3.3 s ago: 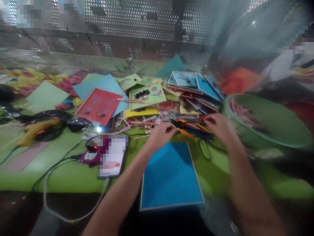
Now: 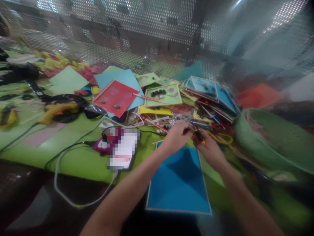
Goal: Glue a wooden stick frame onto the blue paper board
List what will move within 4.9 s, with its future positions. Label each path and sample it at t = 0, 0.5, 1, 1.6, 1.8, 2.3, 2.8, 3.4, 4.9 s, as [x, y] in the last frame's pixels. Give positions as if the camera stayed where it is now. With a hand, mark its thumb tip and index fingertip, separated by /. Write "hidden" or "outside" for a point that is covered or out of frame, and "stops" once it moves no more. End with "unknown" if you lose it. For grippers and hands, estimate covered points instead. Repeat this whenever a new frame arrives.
thin wooden stick: [193, 130] [193, 131] [193, 130] [190, 130] [192, 134] [195, 145] [182, 143] [180, 147] [180, 146]
orange-handled cutters: [199, 136] [199, 137] [200, 136] [214, 126] [207, 126] [204, 132] stops
left hand: [191, 131]/[190, 136] [192, 132]/[191, 136] [191, 133]/[190, 136] [186, 131]/[191, 133] [187, 135]/[194, 135] [187, 142]/[196, 133] [173, 133]/[176, 135] [168, 144]/[171, 145] [167, 143]/[169, 144]
right hand: [195, 142]/[192, 135] [195, 141]/[193, 136] [197, 140]/[193, 133] [208, 127]/[214, 120] [202, 127]/[212, 118] [196, 144]/[195, 145] [196, 148]/[195, 151] [196, 148]/[194, 149] [195, 147]/[195, 148]

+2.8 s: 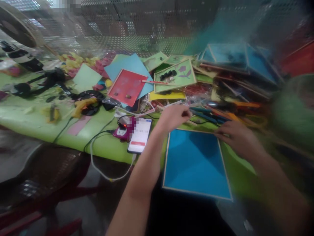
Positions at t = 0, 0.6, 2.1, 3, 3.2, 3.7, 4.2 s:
thin wooden stick: [197, 128] [196, 132] [195, 131] [202, 124] [205, 125] [210, 111] [211, 107]
orange-handled cutters: [223, 113] [223, 113] [223, 113] [230, 107] [226, 108] [236, 109] [237, 108]
left hand: [187, 117]/[190, 120] [182, 130]/[184, 131] [181, 129]/[183, 130] [192, 128]/[193, 131] [194, 124]/[194, 127] [200, 115]/[202, 118] [202, 112]/[202, 117]
right hand: [214, 133]/[213, 136] [214, 133]/[212, 134] [213, 131]/[214, 133] [227, 109]/[225, 101] [224, 114]/[229, 104] [235, 119]/[236, 104] [233, 116]/[237, 108]

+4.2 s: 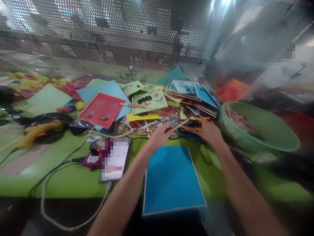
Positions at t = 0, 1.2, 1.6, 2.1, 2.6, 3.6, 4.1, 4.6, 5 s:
thin wooden stick: [180, 125] [184, 125] [184, 126] [183, 126] [182, 127] [180, 128] [180, 129] [181, 127] [185, 140]
orange-handled cutters: [198, 125] [198, 125] [194, 127] [194, 127] [192, 128] [189, 127] [190, 127] [193, 124] [193, 124]
left hand: [174, 130]/[175, 134] [181, 129]/[179, 132] [179, 129]/[177, 134] [177, 130]/[176, 135] [176, 131]/[175, 136] [173, 131]/[175, 136] [175, 131]/[177, 138] [174, 130]/[177, 136] [180, 141]/[179, 145]
right hand: [198, 130]/[199, 124] [190, 129]/[182, 127] [186, 130]/[185, 128] [186, 131]/[185, 129] [186, 130]/[184, 128] [184, 131]/[184, 132] [184, 130]/[185, 132] [188, 126]/[189, 129] [189, 125]/[197, 117]

